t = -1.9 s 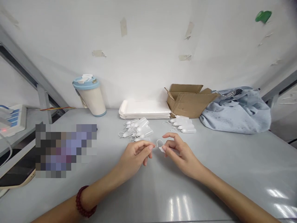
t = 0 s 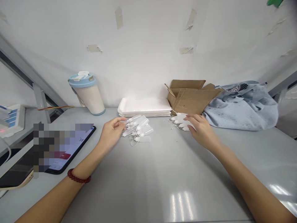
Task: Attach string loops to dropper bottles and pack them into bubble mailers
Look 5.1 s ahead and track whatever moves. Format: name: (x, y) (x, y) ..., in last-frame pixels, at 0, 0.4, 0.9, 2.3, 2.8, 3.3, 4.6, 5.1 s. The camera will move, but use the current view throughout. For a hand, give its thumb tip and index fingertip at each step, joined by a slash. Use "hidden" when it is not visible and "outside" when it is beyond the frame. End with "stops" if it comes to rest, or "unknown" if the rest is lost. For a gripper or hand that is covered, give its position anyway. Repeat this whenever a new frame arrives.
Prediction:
small translucent dropper bottle with string loop: hidden hidden (180, 123) (166, 136) (163, 138) (163, 140) stops
left hand: (128, 123)/(128, 120) (131, 125)/(131, 122) (139, 134)/(141, 130) (149, 141)/(152, 149) (151, 143)/(151, 153) (151, 145)/(153, 152) (152, 146)/(155, 145) (151, 147)/(153, 151)
right hand: (190, 124)/(183, 120) (186, 126)/(181, 122) (185, 122)/(181, 121) (172, 134)/(170, 132) (171, 137)/(169, 134) (172, 137)/(169, 136) (169, 140)/(166, 136) (169, 141)/(167, 139)

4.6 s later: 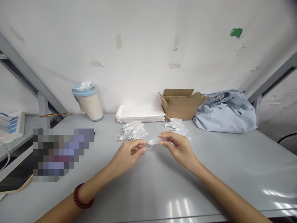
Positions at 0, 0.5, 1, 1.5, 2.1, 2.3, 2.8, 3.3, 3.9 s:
small translucent dropper bottle with string loop: (155, 141) (156, 143) (155, 147) (155, 146) (154, 144) (154, 146) (155, 144) (154, 143) (132, 124)
left hand: (146, 148)/(149, 147) (145, 148)/(147, 153) (144, 151)/(146, 157) (147, 151)/(148, 156) (146, 148)/(147, 152) (146, 149)/(146, 155) (147, 149)/(147, 153) (145, 146)/(147, 151) (123, 127)/(117, 113)
right hand: (161, 141)/(158, 139) (161, 142)/(159, 141) (161, 145)/(159, 145) (162, 144)/(158, 143) (161, 144)/(158, 142) (160, 144)/(159, 143) (161, 144)/(159, 143) (159, 144)/(158, 140) (176, 125)/(176, 120)

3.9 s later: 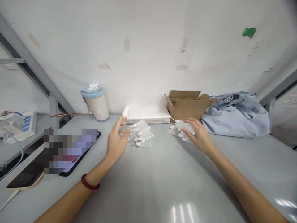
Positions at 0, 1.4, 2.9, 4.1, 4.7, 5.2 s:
small translucent dropper bottle with string loop: hidden (177, 130) (164, 145) (164, 146) (163, 149) (162, 151)
left hand: (129, 128)/(124, 115) (141, 143)/(146, 133) (152, 148)/(154, 154) (151, 150)/(153, 155) (150, 152)/(153, 159) (151, 155)/(153, 161)
right hand: (183, 128)/(182, 123) (179, 129)/(178, 128) (170, 142)/(168, 142) (169, 143)/(168, 143) (168, 147)/(166, 147) (166, 148)/(164, 149)

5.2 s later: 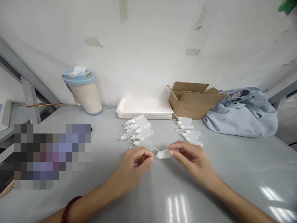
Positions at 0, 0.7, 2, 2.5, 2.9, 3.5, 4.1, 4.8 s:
small translucent dropper bottle with string loop: (165, 154) (166, 153) (164, 147) (162, 151) (137, 123) (139, 120) stops
small translucent dropper bottle with string loop: hidden hidden hidden hidden hidden hidden (186, 127) (169, 140)
left hand: (152, 158)/(154, 165) (155, 153)/(157, 166) (152, 148)/(151, 160) (152, 154)/(150, 164) (129, 126)/(126, 116) (133, 133)/(135, 127) (136, 135)/(139, 128) (151, 150)/(152, 157)
right hand: (170, 152)/(167, 152) (172, 150)/(168, 150) (171, 148)/(166, 146) (168, 151)/(163, 148) (182, 130)/(182, 120) (186, 126)/(182, 123) (192, 124)/(188, 124) (179, 141)/(176, 140)

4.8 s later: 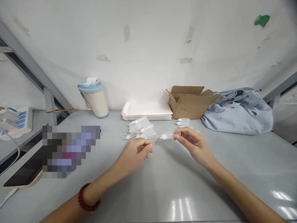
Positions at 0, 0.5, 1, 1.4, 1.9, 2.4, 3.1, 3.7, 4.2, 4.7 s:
small translucent dropper bottle with string loop: (168, 136) (167, 138) (168, 140) (167, 141) (166, 145) (162, 145) (164, 146) (166, 144) (165, 148) (167, 143)
right hand: (176, 136)/(174, 135) (176, 139)/(173, 137) (177, 142)/(174, 140) (177, 142)/(173, 141) (175, 145)/(171, 145) (171, 148)/(166, 145) (167, 148)/(162, 145) (169, 145)/(164, 144) (168, 148)/(162, 148) (169, 146)/(164, 144)

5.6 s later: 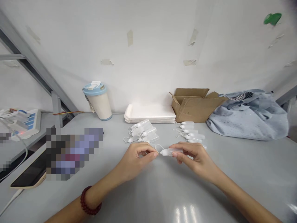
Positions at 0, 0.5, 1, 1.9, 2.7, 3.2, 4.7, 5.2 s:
small translucent dropper bottle with string loop: (170, 152) (173, 149) (169, 154) (144, 127) stops
small translucent dropper bottle with string loop: hidden hidden hidden (194, 132) (192, 132) (178, 136) (170, 149) (170, 148)
left hand: (156, 153)/(158, 160) (153, 150)/(154, 157) (154, 157)/(157, 164) (144, 136)/(143, 139) (147, 143)/(148, 147) (151, 146)/(152, 140) (157, 151)/(157, 160) (157, 152)/(154, 165)
right hand: (173, 152)/(167, 152) (175, 150)/(170, 149) (171, 154)/(167, 151) (193, 129)/(190, 127) (190, 134)/(188, 131) (186, 134)/(180, 136) (175, 143)/(173, 152) (176, 144)/(173, 151)

